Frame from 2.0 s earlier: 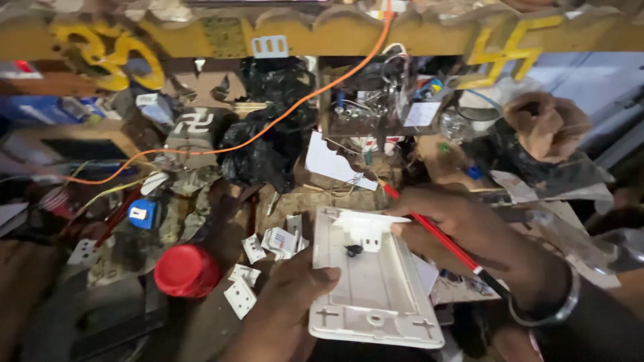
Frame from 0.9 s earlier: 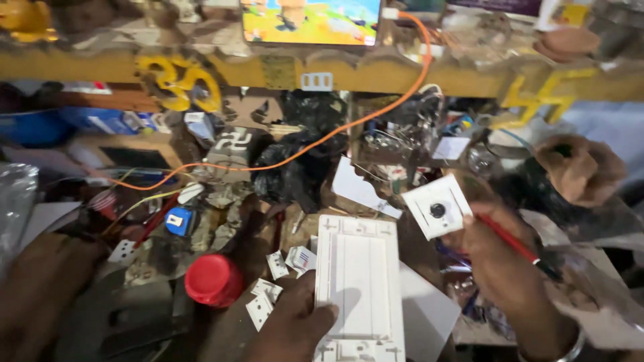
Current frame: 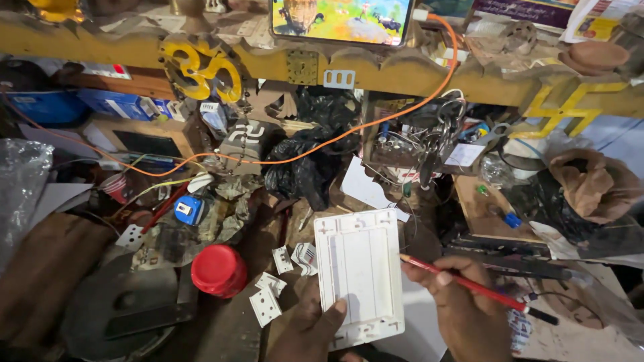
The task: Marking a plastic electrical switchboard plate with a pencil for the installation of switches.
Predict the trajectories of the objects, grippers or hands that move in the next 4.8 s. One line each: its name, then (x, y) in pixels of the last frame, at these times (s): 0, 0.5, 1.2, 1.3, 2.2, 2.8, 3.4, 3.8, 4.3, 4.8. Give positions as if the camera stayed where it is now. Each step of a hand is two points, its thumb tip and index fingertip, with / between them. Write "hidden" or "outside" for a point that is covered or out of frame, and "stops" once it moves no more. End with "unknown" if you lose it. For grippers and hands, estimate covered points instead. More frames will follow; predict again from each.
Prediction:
white plastic switchboard plate: (359, 278) (355, 271) (353, 275) (347, 269) (377, 287) (380, 282) (384, 286) (389, 291) (393, 294) (381, 290)
red pencil: (477, 288) (454, 300) (455, 312) (453, 323) (473, 260) (453, 340) (436, 348) (423, 355) outside (513, 304)
left hand: (341, 304)/(338, 266) (343, 318)/(333, 270) (356, 334)/(344, 278) (352, 327)/(337, 278) (365, 342)/(361, 282) (368, 340)/(366, 281) (362, 348)/(365, 284) (360, 350)/(370, 284) (363, 353)/(369, 287) (353, 341)/(358, 291)
right hand: (443, 274)/(435, 268) (420, 299)/(418, 290) (417, 311)/(420, 302) (413, 318)/(418, 314) (431, 258)/(430, 248) (413, 337)/(415, 326) (390, 337)/(395, 327) (395, 351)/(395, 340) (390, 358)/(394, 353) (474, 279)/(467, 265)

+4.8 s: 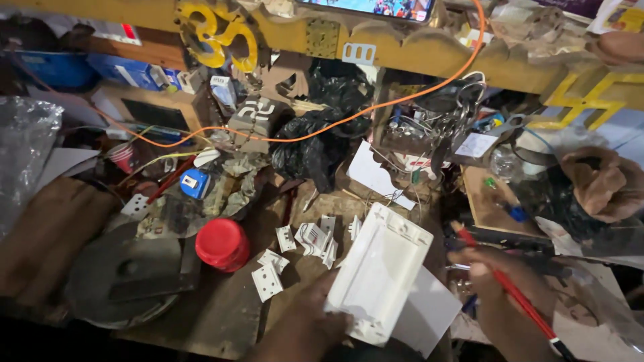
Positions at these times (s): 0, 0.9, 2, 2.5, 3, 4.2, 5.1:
white plastic switchboard plate: (379, 274) (300, 317) (338, 320) outside outside (359, 357) outside
red pencil: (513, 293) (392, 274) (408, 310) (461, 330) (474, 351) (445, 355) (390, 357)
white square fan regulator with black knob: hidden (379, 264) (375, 280) stops
left hand: (349, 321)/(356, 273) (257, 303)/(263, 292) unknown
right hand: (475, 267)/(469, 253) (380, 275)/(383, 254) (383, 319)/(380, 294) outside/(437, 351) outside outside/(418, 342) outside/(369, 350)

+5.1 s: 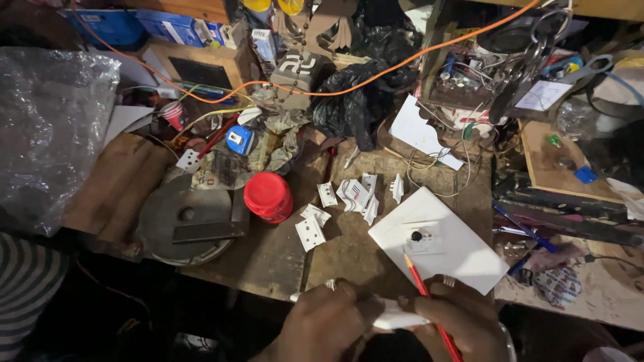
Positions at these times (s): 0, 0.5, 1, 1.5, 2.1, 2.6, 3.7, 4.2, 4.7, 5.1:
white plastic switchboard plate: (387, 317) (385, 296) (387, 272) (394, 279) (397, 279) (396, 281) (412, 310) (409, 320) stops
red pencil: (434, 312) (424, 305) (498, 272) (512, 270) (518, 274) (517, 274) (496, 298) (504, 302) stops
left hand: (368, 329)/(380, 309) (375, 303)/(371, 292) (331, 277)/(337, 279) (310, 260)/(335, 275) (332, 285)/(351, 288) (344, 299)/(357, 293) (331, 324)/(331, 294) (335, 325)/(314, 296) (331, 316)/(320, 303) (333, 316)/(322, 311)
right hand: (411, 320)/(412, 303) (396, 306)/(406, 285) (446, 253)/(433, 241) (445, 274)/(451, 244) (451, 267)/(435, 251) (464, 252)/(433, 242) (466, 308)/(468, 284) (476, 339)/(478, 298) (490, 319)/(481, 301) (483, 323)/(480, 300)

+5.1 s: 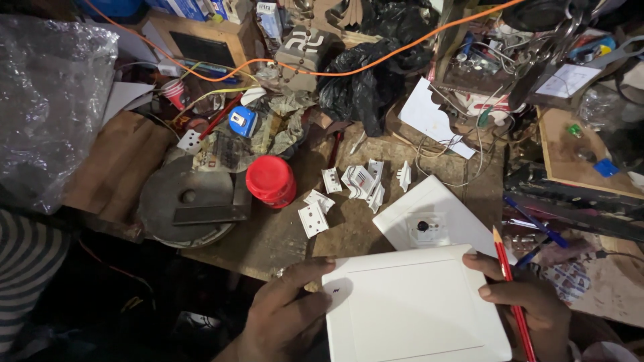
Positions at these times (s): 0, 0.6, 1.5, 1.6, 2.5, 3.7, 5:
white plastic switchboard plate: (415, 309) (422, 303) (431, 276) (417, 250) (374, 232) (428, 239) (434, 238)
red pencil: (514, 297) (520, 290) (500, 269) (489, 271) (456, 244) (464, 246) (424, 200)
white square fan regulator with black knob: (427, 228) (427, 228) (427, 228) (427, 228) (440, 234) (438, 234) (415, 234)
left hand: (335, 303)/(323, 298) (332, 311)/(325, 305) (346, 302)/(356, 279) (352, 282)/(351, 263) (335, 253)/(342, 253) (382, 251)/(385, 249) (323, 247)/(325, 239)
right hand: (489, 314)/(488, 291) (507, 296)/(493, 284) (468, 267)/(465, 245) (459, 260)/(463, 241) (442, 255)/(445, 227) (446, 245)/(450, 233) (421, 200)/(411, 183)

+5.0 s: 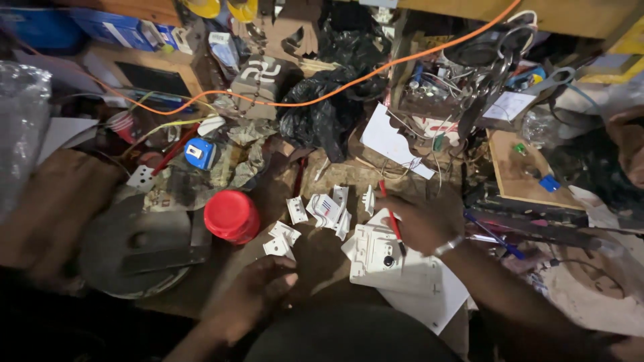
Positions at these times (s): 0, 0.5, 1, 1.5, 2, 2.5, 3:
red pencil: (392, 221) (395, 194) (391, 275) (474, 271) (480, 296) (426, 311) (437, 318)
small white switch module: (369, 200) (376, 189) (370, 271) (358, 306) (366, 305) (373, 303) (394, 301)
left hand: (295, 279)/(296, 270) (275, 285)/(275, 276) (372, 270)/(377, 268) (330, 299)/(333, 287) (358, 305)/(370, 289) (367, 323)/(369, 288) (390, 308)/(395, 277)
right hand: (390, 221)/(378, 205) (384, 197)/(382, 183) (377, 279)/(374, 266) (447, 266)/(453, 258) (455, 293)/(457, 284) (401, 320)/(401, 299) (407, 332)/(415, 304)

